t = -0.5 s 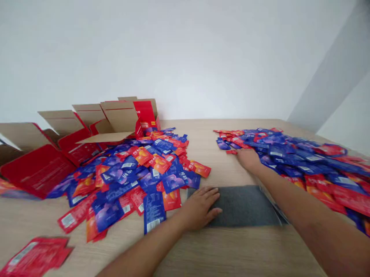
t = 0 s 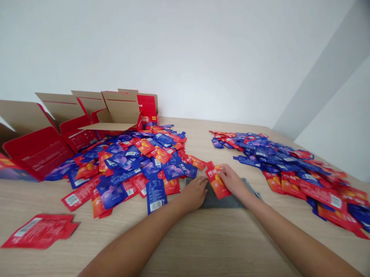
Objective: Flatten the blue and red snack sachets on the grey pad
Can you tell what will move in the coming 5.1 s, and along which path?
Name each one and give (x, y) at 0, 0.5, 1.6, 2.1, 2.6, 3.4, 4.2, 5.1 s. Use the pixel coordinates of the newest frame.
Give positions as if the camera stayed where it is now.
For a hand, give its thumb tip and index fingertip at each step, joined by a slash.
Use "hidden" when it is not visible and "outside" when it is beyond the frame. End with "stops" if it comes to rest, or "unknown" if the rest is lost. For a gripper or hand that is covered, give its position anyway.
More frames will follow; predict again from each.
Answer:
red snack sachet: (217, 181) (213, 189) (221, 188) (214, 178) (204, 188) (215, 182) (152, 139) (129, 137)
blue snack sachet: (247, 161) (247, 161) (247, 161) (247, 161) (247, 161) (247, 161) (247, 161) (239, 159)
left hand: (207, 190)/(211, 183) (203, 188)/(207, 184) (196, 191)/(204, 173) (197, 189)/(208, 177) (195, 185)/(200, 168) (210, 185)/(211, 170) (162, 140)/(157, 136) (215, 207)/(214, 188)
right hand: (221, 169)/(216, 166) (215, 189)/(212, 179) (219, 197)/(217, 189) (216, 186)/(212, 177) (210, 202)/(199, 191) (215, 195)/(209, 175) (227, 182)/(223, 170) (242, 163)/(239, 159)

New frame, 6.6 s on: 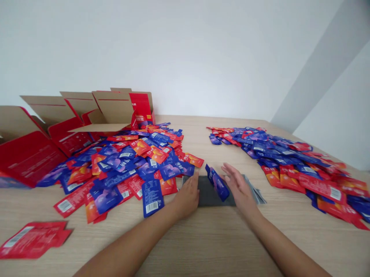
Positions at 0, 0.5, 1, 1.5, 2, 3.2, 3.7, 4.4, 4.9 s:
blue snack sachet: (218, 183) (206, 185) (209, 184) (219, 180) (203, 185) (146, 129) (117, 158) (48, 226) (48, 226)
blue snack sachet: hidden hidden hidden hidden hidden hidden hidden (228, 151) (206, 179)
left hand: (196, 191)/(200, 172) (195, 191)/(200, 175) (195, 191)/(201, 176) (195, 191)/(201, 175) (193, 189)/(198, 172) (169, 142)/(167, 142) (209, 198)/(212, 184) (207, 193)/(207, 179) (193, 190)/(200, 172)
right hand: (226, 176)/(224, 164) (208, 197)/(200, 186) (211, 202)/(202, 189) (222, 183)/(216, 172) (207, 202)/(199, 190) (223, 179)/(216, 172) (236, 159)/(237, 148) (234, 162)/(228, 150) (211, 190)/(204, 181)

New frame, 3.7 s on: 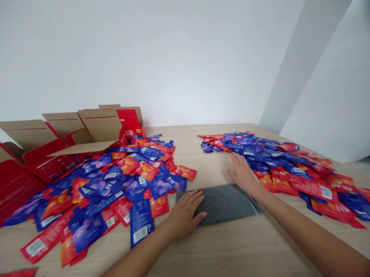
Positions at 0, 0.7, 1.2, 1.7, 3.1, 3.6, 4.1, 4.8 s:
blue snack sachet: (106, 177) (18, 274) stops
blue snack sachet: hidden (219, 160) (199, 193) (218, 190) (217, 197) (215, 195) (205, 202) (210, 208)
left hand: (204, 215)/(206, 198) (201, 209)/(200, 193) (187, 207)/(193, 185) (188, 207)/(193, 186) (187, 206)/(193, 186) (188, 208)/(194, 187) (188, 207)/(196, 188) (210, 201)/(206, 204)
right hand: (228, 167)/(228, 155) (226, 171)/(219, 159) (205, 205)/(198, 195) (221, 201)/(214, 195) (223, 208)/(211, 194) (220, 202)/(216, 194) (211, 218)/(206, 206) (217, 199)/(209, 198)

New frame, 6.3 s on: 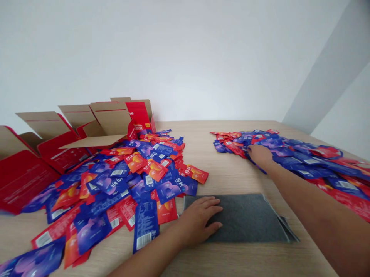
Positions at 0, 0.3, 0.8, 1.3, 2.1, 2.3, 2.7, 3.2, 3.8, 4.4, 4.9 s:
blue snack sachet: (250, 152) (239, 167) (221, 210) (239, 210) (216, 209) (216, 210) (235, 217) (223, 222) (239, 223) (200, 164) hidden
left hand: (221, 227)/(225, 210) (216, 217)/(221, 204) (209, 211)/(216, 202) (208, 212)/(215, 199) (202, 207)/(210, 190) (202, 208)/(210, 190) (199, 211)/(208, 190) (201, 211)/(213, 195) (215, 214)/(228, 202) (185, 171)/(186, 178) (199, 191)/(200, 191)
right hand: (248, 148)/(249, 149) (238, 161)/(239, 154) (223, 219)/(216, 204) (241, 210)/(231, 192) (218, 238)/(212, 205) (216, 244)/(210, 210) (243, 215)/(234, 190) (233, 236)/(225, 231) (250, 192)/(242, 189) (279, 175)/(272, 172) (270, 167)/(256, 160)

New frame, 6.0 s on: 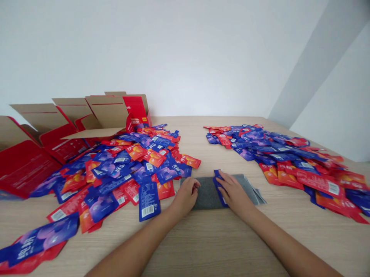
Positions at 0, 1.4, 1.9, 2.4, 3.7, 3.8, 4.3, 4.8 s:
blue snack sachet: (221, 189) (214, 191) (209, 187) (210, 188) (176, 154) stops
blue snack sachet: hidden hidden hidden hidden (234, 151) (214, 166) (206, 168) (223, 179)
grey pad: (217, 192) (217, 192) (217, 192) (217, 192) (215, 178) stops
left hand: (193, 190)/(200, 187) (189, 187)/(194, 183) (190, 189)/(195, 184) (215, 186)/(210, 175) (206, 190)/(214, 181) (207, 192)/(213, 183) (200, 185)/(206, 184) (198, 185)/(204, 184)
right hand: (220, 186)/(213, 177) (221, 192)/(212, 177) (213, 203)/(205, 190) (218, 186)/(211, 174) (241, 162)/(229, 154) (229, 180)/(214, 178) (211, 185)/(204, 176) (227, 183)/(218, 173)

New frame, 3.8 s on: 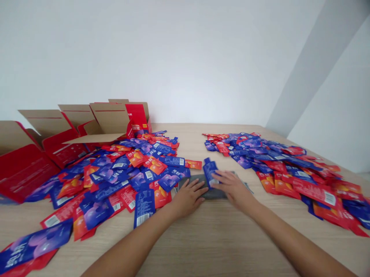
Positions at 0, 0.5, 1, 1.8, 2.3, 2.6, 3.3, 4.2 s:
blue snack sachet: (211, 173) (203, 176) (220, 187) (215, 184) (222, 179) (222, 177) (208, 182) (215, 180)
left hand: (204, 200)/(210, 191) (197, 193)/(202, 192) (195, 193)/(201, 192) (196, 192)/(201, 192) (195, 193)/(201, 192) (195, 193)/(201, 192) (195, 194)/(202, 189) (216, 178)/(212, 171)
right hand: (225, 188)/(211, 186) (208, 193)/(201, 183) (223, 191)/(215, 181) (213, 205)/(209, 190) (224, 185)/(223, 174) (220, 193)/(216, 185) (210, 199)/(203, 186) (225, 186)/(219, 180)

